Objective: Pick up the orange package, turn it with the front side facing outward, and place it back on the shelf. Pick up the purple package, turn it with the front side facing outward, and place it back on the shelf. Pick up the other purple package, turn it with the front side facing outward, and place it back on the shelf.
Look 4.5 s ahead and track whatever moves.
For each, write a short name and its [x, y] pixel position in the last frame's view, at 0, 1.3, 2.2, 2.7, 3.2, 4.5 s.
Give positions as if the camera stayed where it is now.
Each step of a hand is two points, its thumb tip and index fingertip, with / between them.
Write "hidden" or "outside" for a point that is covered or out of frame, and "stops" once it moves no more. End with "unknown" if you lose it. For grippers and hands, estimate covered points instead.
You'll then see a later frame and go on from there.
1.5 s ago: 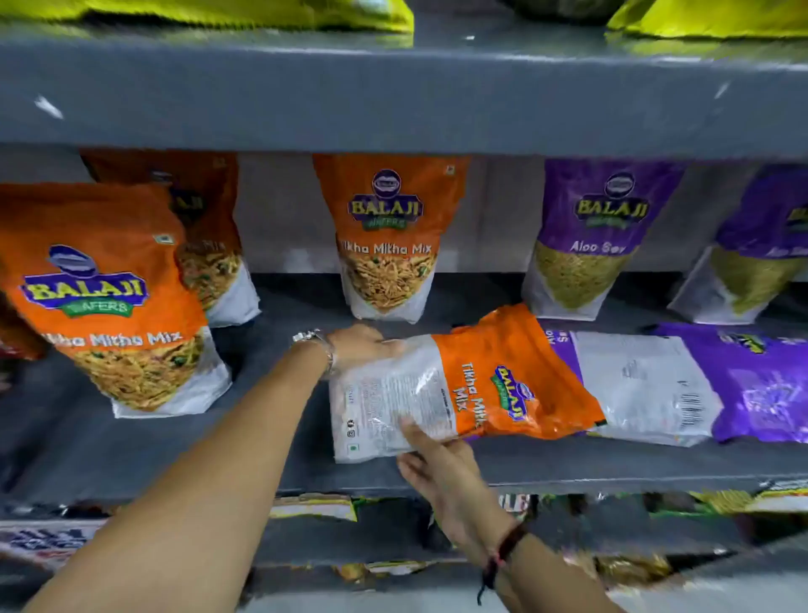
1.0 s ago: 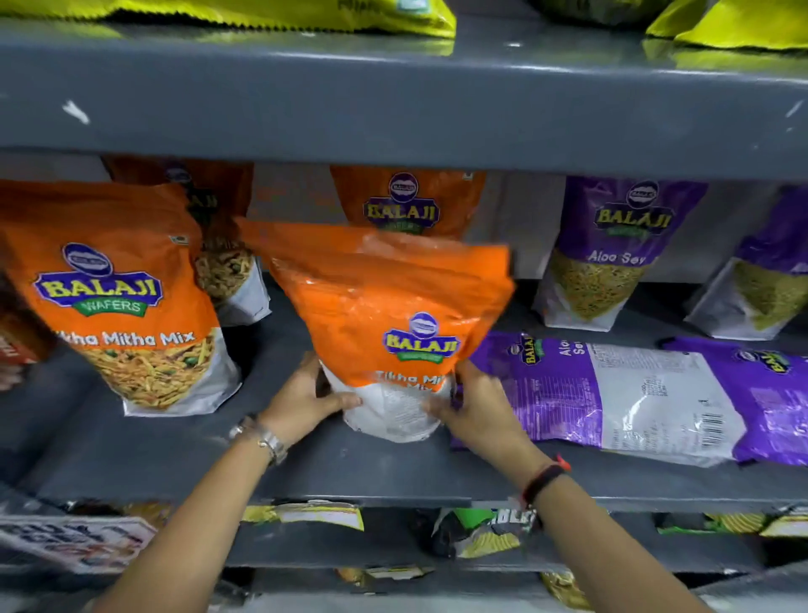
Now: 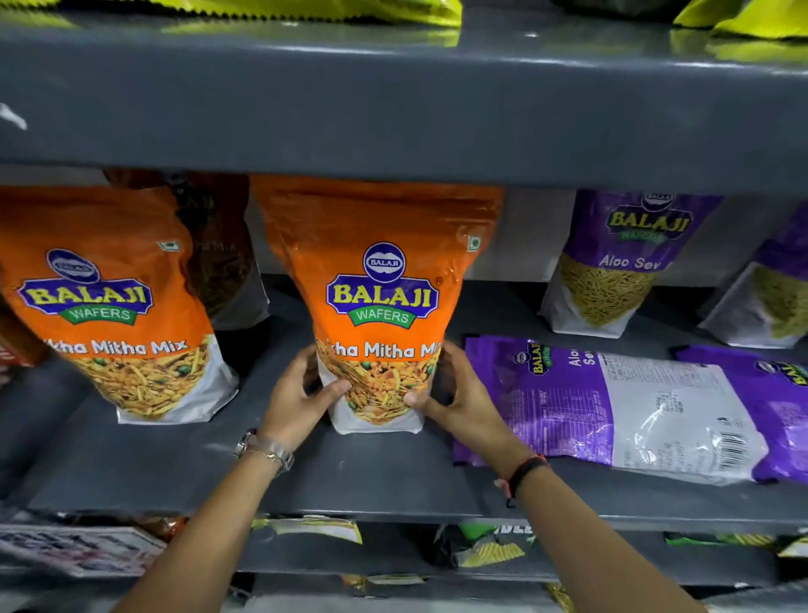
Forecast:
orange Balaji Tikha Mitha Mix pouch: [379, 303] [343, 316] stops
purple Balaji Aloo Sev pouch: [610, 407] [664, 325] [596, 336] [575, 307] [613, 311] [613, 311]
purple Balaji Aloo Sev pouch: [773, 407] [773, 407] [773, 407] [773, 407] [760, 427] [692, 319]
left hand: [346, 383]/[332, 344] [602, 329]/[633, 346] [656, 429]/[566, 365] [552, 395]/[522, 347] outside outside/[784, 359]
right hand: [401, 394]/[422, 341] [686, 413]/[670, 372] [655, 327]/[625, 308] [612, 384]/[614, 344] outside outside

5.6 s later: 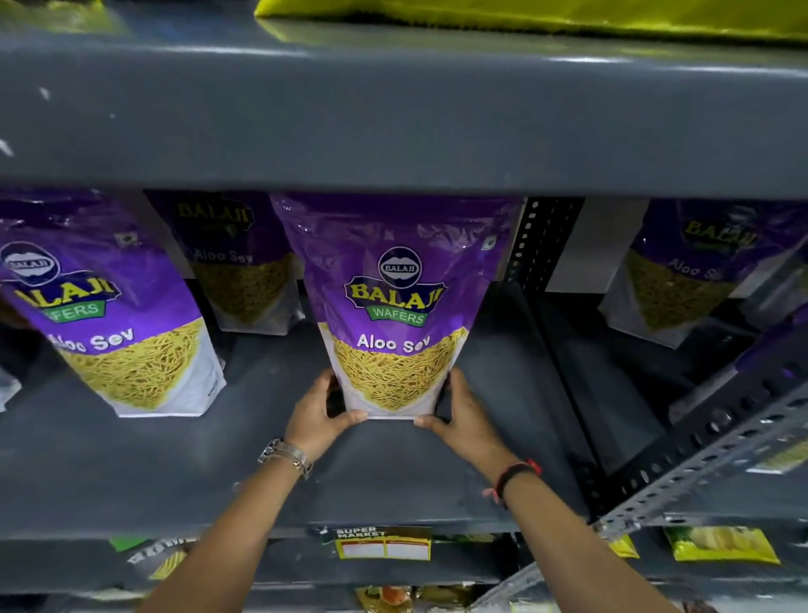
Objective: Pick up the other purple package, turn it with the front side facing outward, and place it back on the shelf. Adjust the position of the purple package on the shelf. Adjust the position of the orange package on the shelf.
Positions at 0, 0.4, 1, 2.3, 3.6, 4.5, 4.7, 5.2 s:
purple Balaji Aloo Sev pouch: [95, 307] [95, 307] [95, 307] [182, 345] [176, 352] stops
purple Balaji Aloo Sev pouch: [395, 303] [450, 336] [460, 341] [124, 435] stops
left hand: [365, 415]/[346, 370] [406, 458]/[377, 409] [410, 472]/[380, 404] [169, 465]/[157, 405] outside outside stops
right hand: [412, 417]/[433, 374] [458, 461]/[480, 402] [463, 468]/[500, 414] [206, 474]/[233, 407] [27, 487]/[40, 458] outside outside outside

